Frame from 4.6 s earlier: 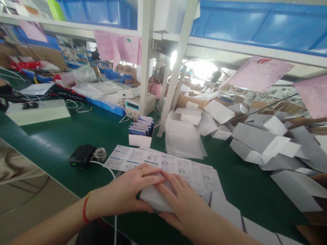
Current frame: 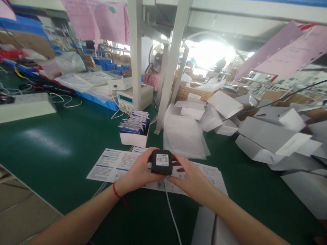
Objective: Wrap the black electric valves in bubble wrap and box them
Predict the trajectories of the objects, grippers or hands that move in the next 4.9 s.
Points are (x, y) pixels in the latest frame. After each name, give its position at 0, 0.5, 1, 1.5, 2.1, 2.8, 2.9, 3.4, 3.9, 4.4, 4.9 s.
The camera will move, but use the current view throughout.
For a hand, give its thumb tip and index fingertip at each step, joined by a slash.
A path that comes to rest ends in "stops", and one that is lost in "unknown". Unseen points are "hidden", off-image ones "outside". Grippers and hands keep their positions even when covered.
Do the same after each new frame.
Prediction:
black electric valve with white cable: (162, 163) (161, 164) (165, 160) (177, 160) (158, 172) (151, 156) (158, 168) (154, 160) (157, 170) (178, 148) (204, 137)
left hand: (165, 176)/(163, 151) (163, 166)/(160, 151) (161, 174)/(169, 155) (156, 164)/(169, 152) (160, 161)/(162, 159) (154, 152)/(152, 145) (162, 166)/(160, 155) (156, 152)/(155, 148) (158, 151)/(161, 162) (162, 142)/(167, 158) (180, 149)/(177, 145)
right hand: (169, 178)/(168, 155) (164, 173)/(160, 174) unknown

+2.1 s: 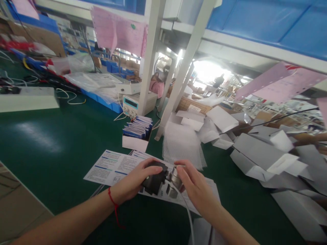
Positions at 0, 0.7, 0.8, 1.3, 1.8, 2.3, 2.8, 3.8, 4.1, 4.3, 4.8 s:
black electric valve with white cable: (161, 178) (154, 162) (160, 174) (156, 166) (159, 176) (178, 155) (199, 146) (187, 153) (178, 160) (178, 161) (179, 155)
bubble wrap bag: (183, 144) (183, 144) (183, 144) (183, 144) (183, 144) (183, 144) (180, 144) (176, 182) (165, 174) (172, 175) (176, 152)
left hand: (163, 168)/(163, 166) (157, 158)/(155, 151) (164, 173)/(161, 161) (158, 158)/(156, 154) (160, 157)/(161, 168) (165, 149)/(167, 166) (179, 158)/(177, 153) (170, 181)/(166, 187) (162, 150)/(157, 155) (159, 149)/(158, 157) (179, 170)/(178, 177)
right hand: (173, 171)/(173, 177) (170, 185)/(171, 195) (180, 173)/(182, 184) (175, 192)/(167, 192) (182, 175)/(168, 166) (185, 162)/(183, 160) (205, 151)/(199, 154) (195, 156)/(189, 162) (186, 165)/(188, 171) (187, 167)/(189, 174) (184, 160)/(185, 170)

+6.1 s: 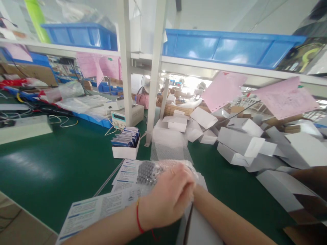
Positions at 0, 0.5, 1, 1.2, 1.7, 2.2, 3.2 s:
black electric valve with white cable: hidden (152, 174) (146, 173) (145, 175) (146, 172) (146, 171) (156, 164)
bubble wrap bag: (165, 173) (166, 180) (158, 178) (159, 177) (155, 172) (156, 171) (160, 163)
left hand: (190, 180)/(194, 191) (156, 204)/(167, 196) (151, 198)/(163, 195) (151, 190)/(155, 195) (152, 183)/(152, 193) (151, 180)/(153, 187) (152, 167)/(150, 165)

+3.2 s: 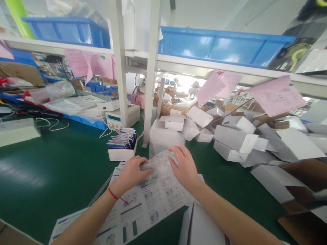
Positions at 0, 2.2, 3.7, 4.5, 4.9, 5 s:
black electric valve with white cable: (156, 165) (172, 167) (192, 177) (127, 196) (140, 188) (141, 187)
bubble wrap bag: (159, 165) (170, 166) (187, 172) (127, 196) (140, 188) (141, 187)
white cardboard box with brown interior: (173, 123) (173, 123) (140, 190) (137, 192) (140, 191) (141, 191)
right hand: (171, 157)/(167, 153) (174, 177)/(168, 160) (165, 181)/(188, 151) (134, 211)/(131, 186) (145, 188)/(144, 181) (145, 180)/(145, 179)

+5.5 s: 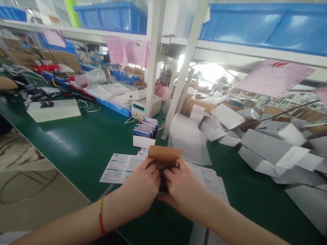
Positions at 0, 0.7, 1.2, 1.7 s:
white cardboard box with brown interior: (165, 174) (163, 176) (165, 179) (159, 181)
left hand: (156, 185)/(157, 182) (146, 185)/(149, 171) (152, 185)/(159, 180) (141, 179)/(147, 169)
right hand: (157, 198)/(165, 187) (178, 162)/(167, 163) (166, 175)/(157, 164) (160, 204)/(152, 170)

